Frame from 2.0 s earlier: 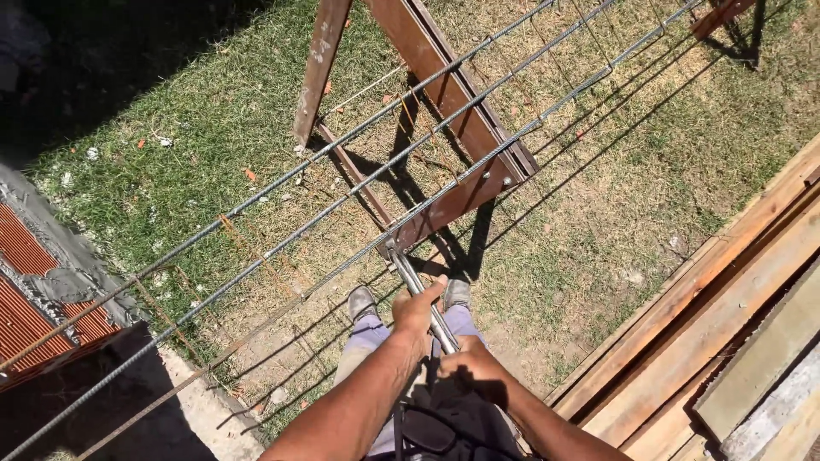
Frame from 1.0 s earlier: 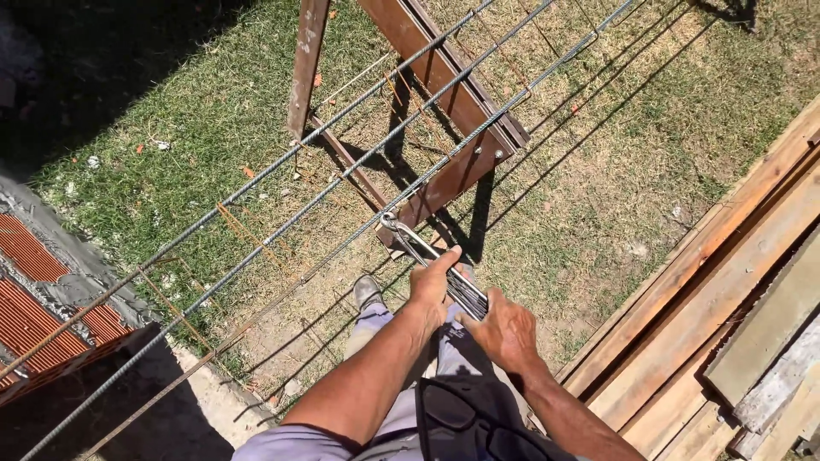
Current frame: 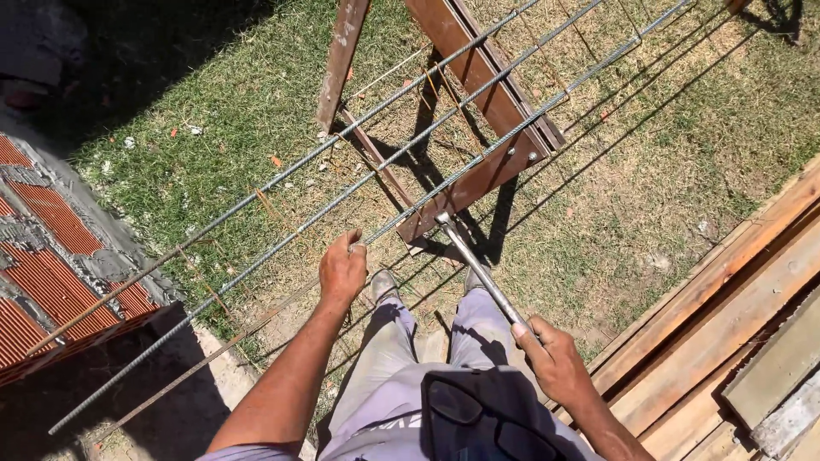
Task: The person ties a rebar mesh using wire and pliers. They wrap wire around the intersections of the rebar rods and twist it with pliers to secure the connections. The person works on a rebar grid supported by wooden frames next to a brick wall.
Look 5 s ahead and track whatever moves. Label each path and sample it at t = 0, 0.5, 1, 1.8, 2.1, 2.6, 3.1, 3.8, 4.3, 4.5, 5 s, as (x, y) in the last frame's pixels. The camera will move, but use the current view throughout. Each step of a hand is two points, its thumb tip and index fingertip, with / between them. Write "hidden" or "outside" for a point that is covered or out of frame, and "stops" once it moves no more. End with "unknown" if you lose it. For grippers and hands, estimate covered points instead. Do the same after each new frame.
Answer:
long steel end-cutting pliers: (488, 282) (464, 269) (462, 267) (456, 250) (467, 243) (626, 235) (617, 43) (589, 33) stops
bundle of thin tie wire: (348, 275) (349, 280) (343, 300) (337, 292) (346, 287) (332, 286) (416, 260) (527, 220) (565, 216) (570, 215) (568, 197)
left hand: (360, 245)/(360, 231) (359, 249)/(368, 239) (363, 252)/(371, 244) (364, 247)/(370, 241) (367, 248)/(374, 243) (351, 218)/(350, 246) (413, 201)/(407, 204) (534, 186)/(529, 200) (571, 200)/(565, 199) (572, 221)/(573, 216) (578, 186)/(569, 165)
right hand: (515, 327)/(528, 350) (483, 306)/(495, 325) (486, 292)/(487, 304) (498, 277)/(516, 299) (506, 265)/(521, 279) (617, 298)/(616, 310) (627, 89)/(631, 104) (576, 135)/(558, 113) (610, 162)/(585, 168) (619, 168)/(601, 173) (632, 146)/(620, 158)

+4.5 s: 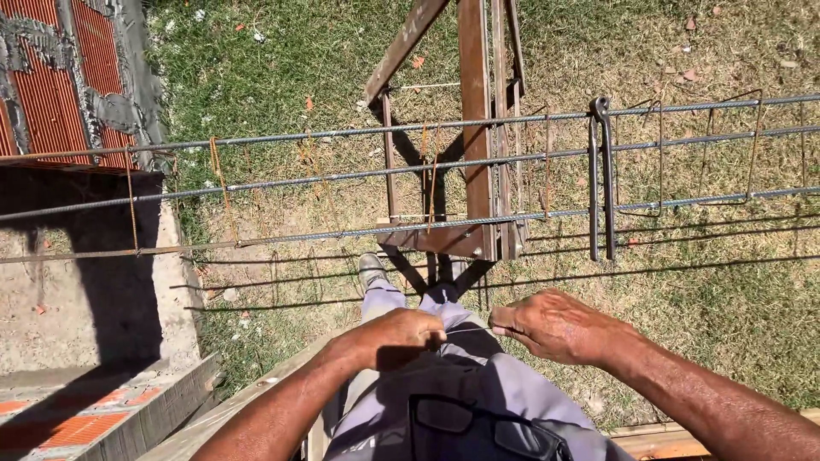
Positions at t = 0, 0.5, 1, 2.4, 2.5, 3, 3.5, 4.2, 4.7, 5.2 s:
bundle of thin tie wire: (442, 336) (427, 325) (413, 289) (412, 305) (421, 293) (429, 283) (412, 271) (419, 254) (437, 241) (438, 239)
left hand: (439, 342)/(449, 337) (422, 327)/(445, 299) (375, 320)/(400, 324) (406, 308)/(412, 301) (413, 299)/(420, 292) (427, 289)/(430, 282) (412, 279)/(408, 273) (420, 261)/(423, 253) (442, 240)/(447, 248) (447, 233)/(449, 241)
right hand: (509, 326)/(496, 317) (523, 316)/(512, 318) (580, 279)/(583, 301) (481, 303)/(469, 289) (472, 289)/(461, 275) (451, 255)/(450, 245) (433, 207)/(437, 207) (434, 206)/(444, 203) stops

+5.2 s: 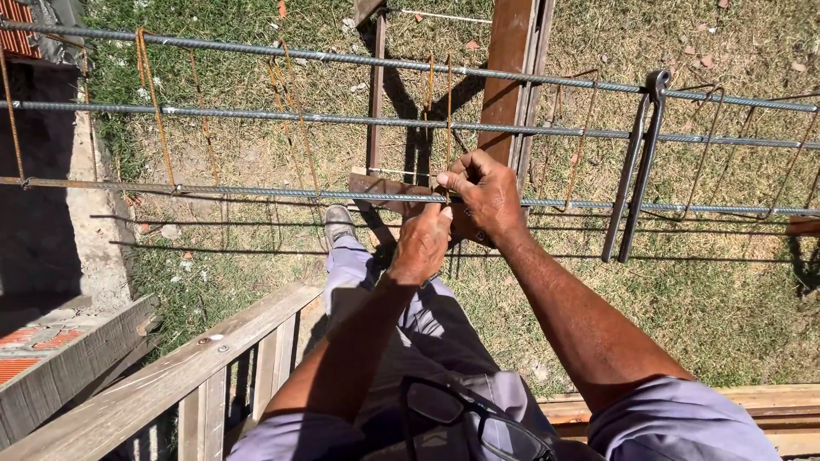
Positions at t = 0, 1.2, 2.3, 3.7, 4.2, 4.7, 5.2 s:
bundle of thin tie wire: (438, 215) (440, 225) (436, 219) (438, 222) (437, 236) (443, 239) (442, 243)
left hand: (448, 208)/(447, 217) (443, 205)/(440, 205) (440, 213)/(435, 212) (440, 211)/(435, 217) (432, 222)/(427, 204) (445, 229)/(433, 207) (451, 214)/(456, 215)
right hand: (439, 176)/(454, 173) (458, 211)/(456, 211) (440, 198)/(456, 180) (469, 177)/(463, 175) (431, 200)/(459, 208) (435, 195)/(460, 202) (443, 194)/(459, 201)

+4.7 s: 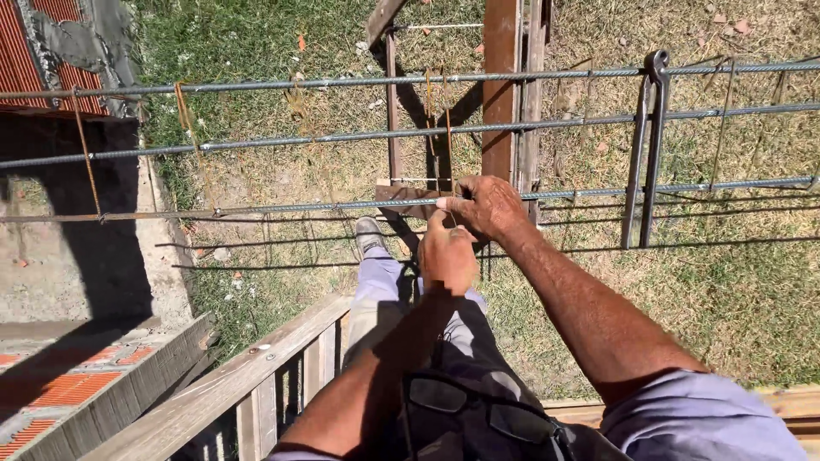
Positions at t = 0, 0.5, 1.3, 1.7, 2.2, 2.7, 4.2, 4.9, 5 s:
long steel end-cutting pliers: (646, 147) (646, 147) (656, 136) (670, 153) (486, 318) (462, 296) (448, 285) stops
bundle of thin tie wire: (451, 243) (451, 247) (447, 275) (438, 278) (423, 273) (428, 270) (426, 286) hidden hidden
left hand: (451, 234)/(440, 214) (456, 219)/(462, 220) (455, 231)/(460, 215) (455, 233)/(460, 215) (452, 231)/(456, 216) (452, 230)/(453, 233) (459, 240)/(448, 236) (483, 248)/(463, 270) (480, 252)/(462, 269)
right hand: (439, 202)/(464, 207) (448, 200)/(463, 206) (602, 182)/(653, 156) (660, 205)/(671, 196) (501, 369)/(503, 345) (475, 348)/(479, 319) (418, 334)/(437, 331) (413, 356)/(421, 360) (417, 349)/(416, 364)

